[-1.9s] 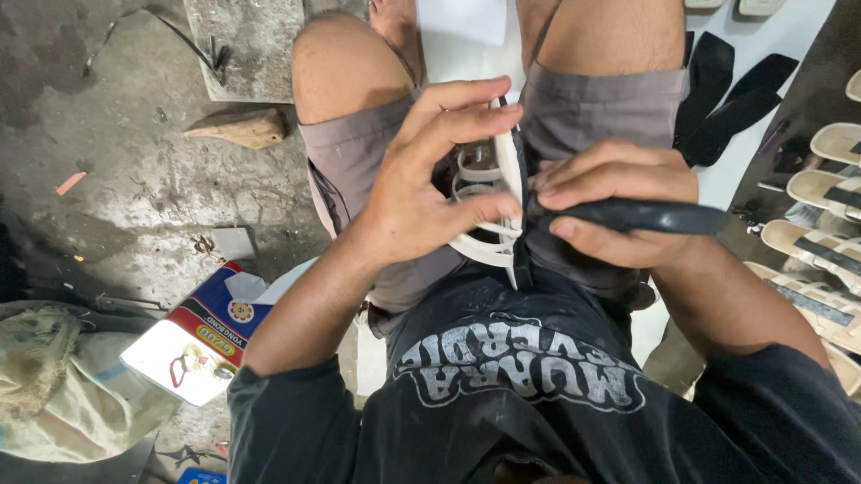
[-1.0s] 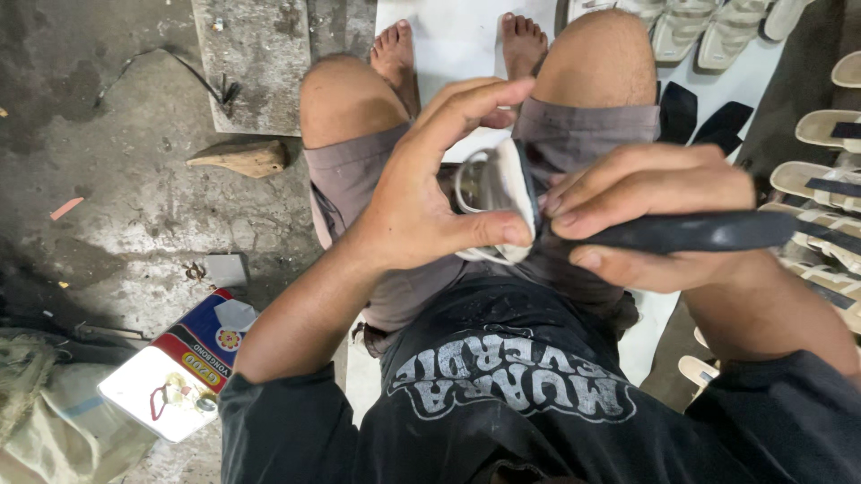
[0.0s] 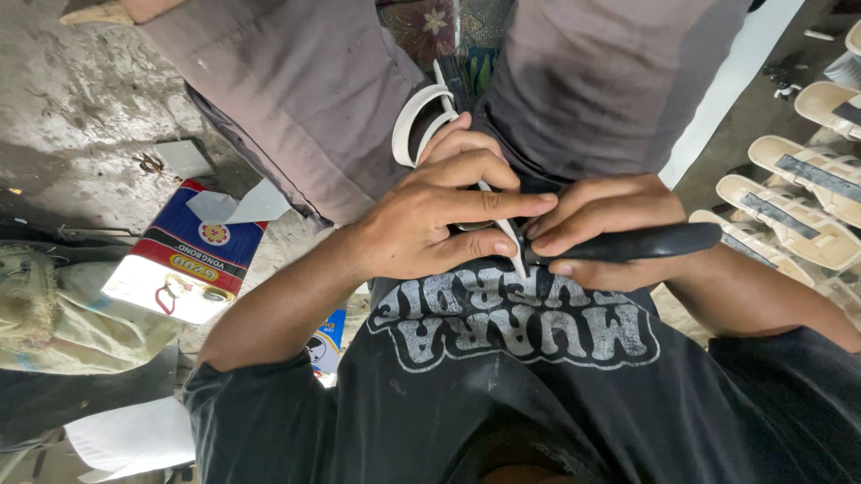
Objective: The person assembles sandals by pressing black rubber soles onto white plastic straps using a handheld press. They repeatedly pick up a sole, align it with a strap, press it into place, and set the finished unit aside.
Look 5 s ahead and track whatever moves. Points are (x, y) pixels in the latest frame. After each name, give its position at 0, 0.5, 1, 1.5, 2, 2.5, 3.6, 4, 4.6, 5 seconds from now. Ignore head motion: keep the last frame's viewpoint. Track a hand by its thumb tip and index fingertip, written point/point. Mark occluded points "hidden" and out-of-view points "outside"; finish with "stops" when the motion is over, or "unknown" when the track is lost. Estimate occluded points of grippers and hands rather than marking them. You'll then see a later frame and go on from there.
white strappy sandal with black sole: (451, 141) (463, 144) (472, 103) (496, 114) (501, 123) (506, 131) (540, 144) (543, 132) (529, 157) (539, 168)
black-handled hammer: (622, 245) (648, 218) (634, 254) (636, 210) (639, 242) (646, 238) (665, 223) (706, 211) (696, 210) (695, 210)
left hand: (510, 262)/(545, 212) (527, 250)/(549, 131) (494, 163)/outside (517, 221)/(495, 17) (532, 254)/(494, 12) (513, 257)/(517, 73) (515, 239)/(556, 130) (530, 233)/(552, 51) (540, 216)/(526, 11) (534, 217)/(529, 47)
right hand: (554, 262)/(547, 247) (564, 255)/(549, 229) (528, 219)/(580, 182) (564, 226)/(561, 195) (567, 263)/(565, 238) (571, 259)/(565, 234) (581, 255)/(573, 228) (612, 245)/(606, 216) (594, 254)/(589, 227) (594, 244)/(586, 218)

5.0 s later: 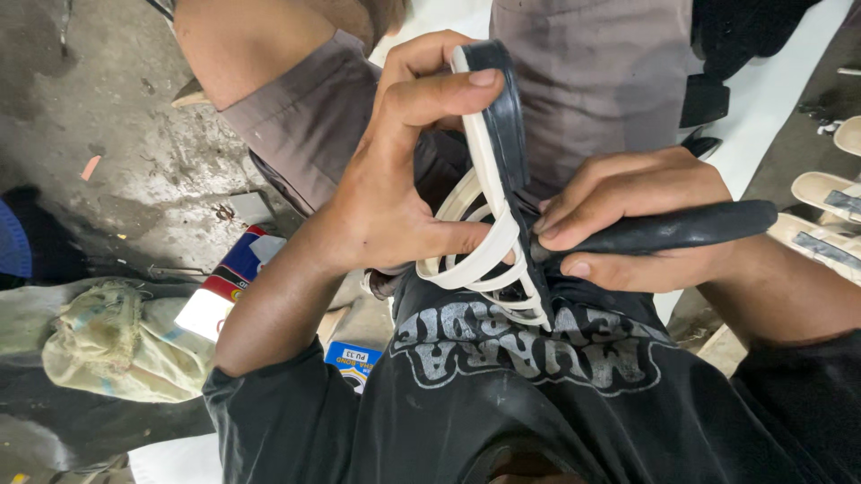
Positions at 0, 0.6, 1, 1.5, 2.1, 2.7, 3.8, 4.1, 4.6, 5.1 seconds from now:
white strappy sandal with black sole: (498, 199) (507, 209) (497, 212) (507, 228) (477, 186) (371, 191) (437, 259) (451, 260) (462, 243) (411, 108)
black-handled hammer: (652, 231) (651, 207) (647, 213) (666, 224) (643, 178) (579, 211) (682, 194) (652, 199) (692, 222) (617, 174)
left hand: (509, 242)/(467, 106) (502, 233)/(487, 104) (491, 221)/(471, 103) (495, 244)/(494, 138) (475, 180)/(468, 37) (263, 162)/(356, 98) (449, 276)/(390, 151) (461, 283)/(410, 152) (462, 259)/(428, 128) (260, 50)/outside
right hand: (566, 265)/(554, 241) (565, 245)/(557, 223) (556, 248)/(546, 220) (561, 249)/(549, 228) (607, 127)/(630, 115) (533, 276)/(533, 215) (630, 266)/(586, 197) (583, 272)/(540, 225) (609, 294)/(569, 222) (597, 201)/(590, 151)

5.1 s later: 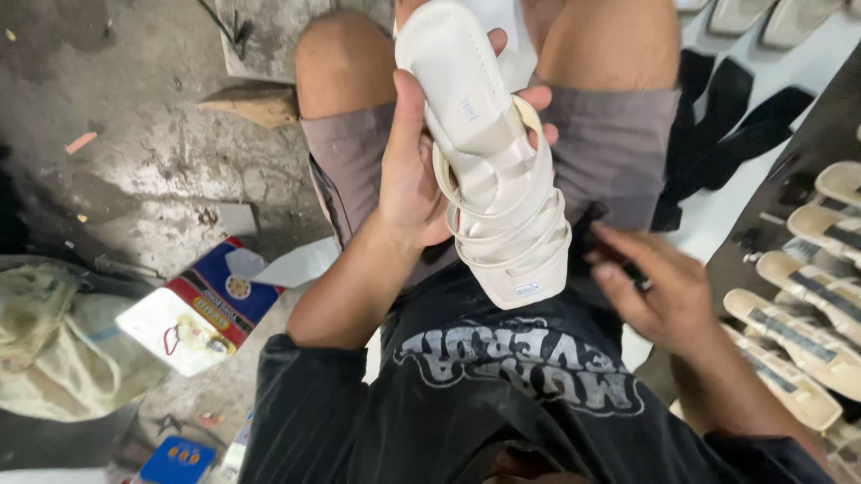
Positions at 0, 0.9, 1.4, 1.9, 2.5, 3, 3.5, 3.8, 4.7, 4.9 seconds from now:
white strappy sandal with black sole: (484, 155) (662, 31) outside (664, 34) (778, 86) hidden hidden hidden hidden hidden
black-handled hammer: (612, 253) (588, 251) stops
black rubber sole: hidden hidden hidden hidden (651, 268) (651, 268) (651, 268) (683, 267) (672, 287) (655, 280)
left hand: (389, 84)/(489, 62) outside outside outside outside outside outside (748, 195)/(731, 166) (702, 212)/(686, 239) (639, 179)/(638, 185)
right hand: (600, 266)/(601, 224) (679, 66)/(661, 62) (580, 30)/(593, 19) unknown

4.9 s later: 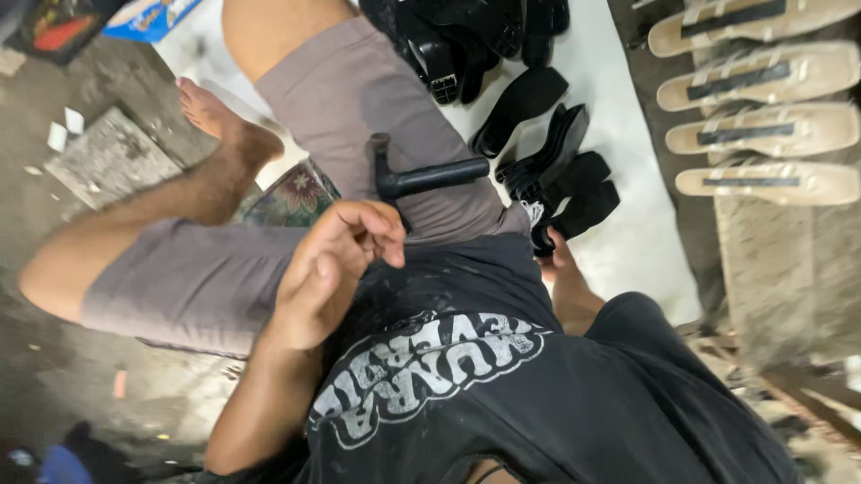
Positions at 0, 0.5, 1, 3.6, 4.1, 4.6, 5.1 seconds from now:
black rubber sole: (581, 212) (619, 239) outside outside outside outside (294, 47)
left hand: (326, 265)/(385, 231) (212, 258)/(236, 221) unknown
right hand: (564, 205)/(556, 212) (614, 238)/(615, 250) outside unknown

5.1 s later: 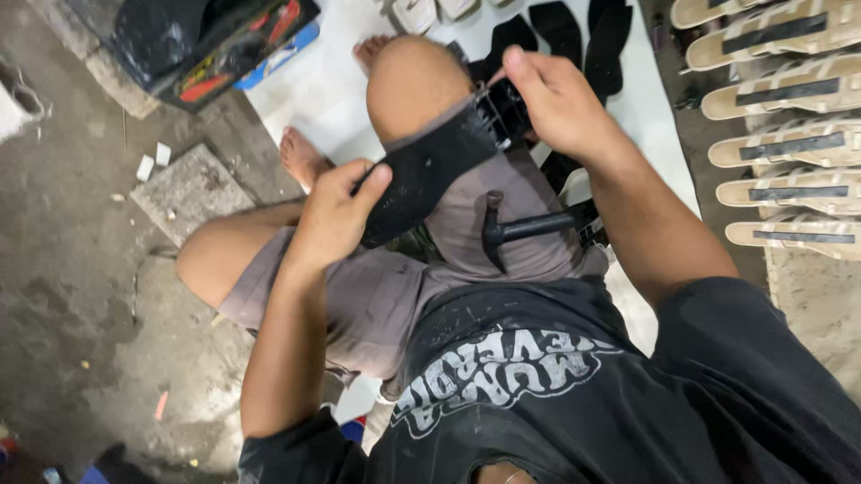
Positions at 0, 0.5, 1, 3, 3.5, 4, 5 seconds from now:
black rubber sole: (430, 161) (446, 171) (444, 149) stops
white strappy sandal upper with tan underside: hidden hidden hidden hidden hidden (120, 72) (333, 279)
left hand: (387, 167)/(390, 184) (396, 185)/(395, 188) (307, 193)/(298, 173) (330, 104)/(286, 55) (307, 105)/(268, 65) (55, 120)/outside (291, 245)/(259, 216)
right hand: (514, 60)/(503, 91) (518, 81)/(508, 106) (816, 154)/(822, 161) unknown

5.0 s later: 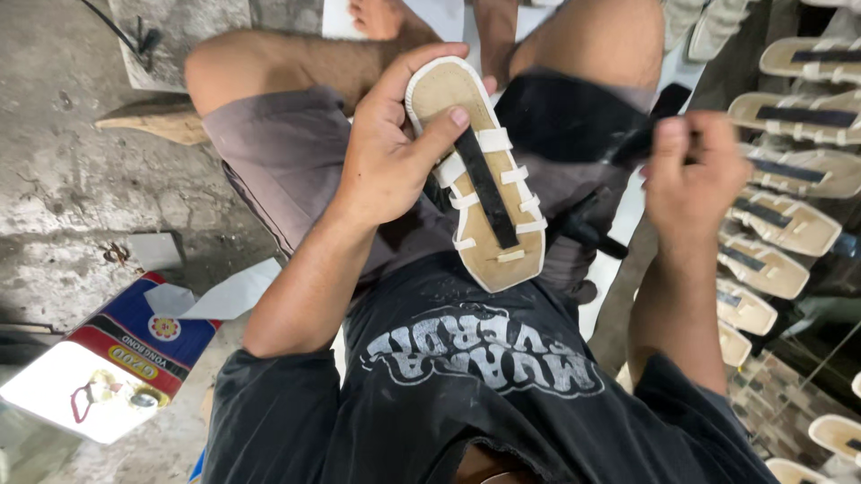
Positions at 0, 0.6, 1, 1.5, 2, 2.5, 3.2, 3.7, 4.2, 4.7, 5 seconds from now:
black rubber sole: (579, 121) (609, 199) (523, 212) (522, 206) (518, 206) (512, 146) (565, 162) (556, 169) (534, 174) (521, 171) (526, 170)
white strappy sandal upper with tan underside: (478, 175) (503, 162) (481, 199) (476, 200) (483, 219) (534, 86) (533, 124) (569, 128) (568, 113) (544, 109) (560, 99)
left hand: (463, 109)/(459, 53) (445, 128)/(485, 68) (451, 160)/(502, 85) (465, 158)/(508, 87) (519, 172)/(514, 97) (412, 130)/(380, 50) (512, 202)/(490, 193) (552, 187)/(547, 101) (542, 146)/(542, 103) (531, 121)/(525, 97) (523, 102)/(513, 83)
right hand: (681, 119)/(680, 126) (643, 204)/(644, 167) (549, 180)/(550, 136) (541, 178)/(545, 136) (530, 184)/(535, 130) (601, 191)/(611, 168) (596, 125)/(621, 105) (598, 143)/(609, 123) (574, 142)/(601, 119) (587, 129)/(594, 113) (596, 123)/(595, 101)

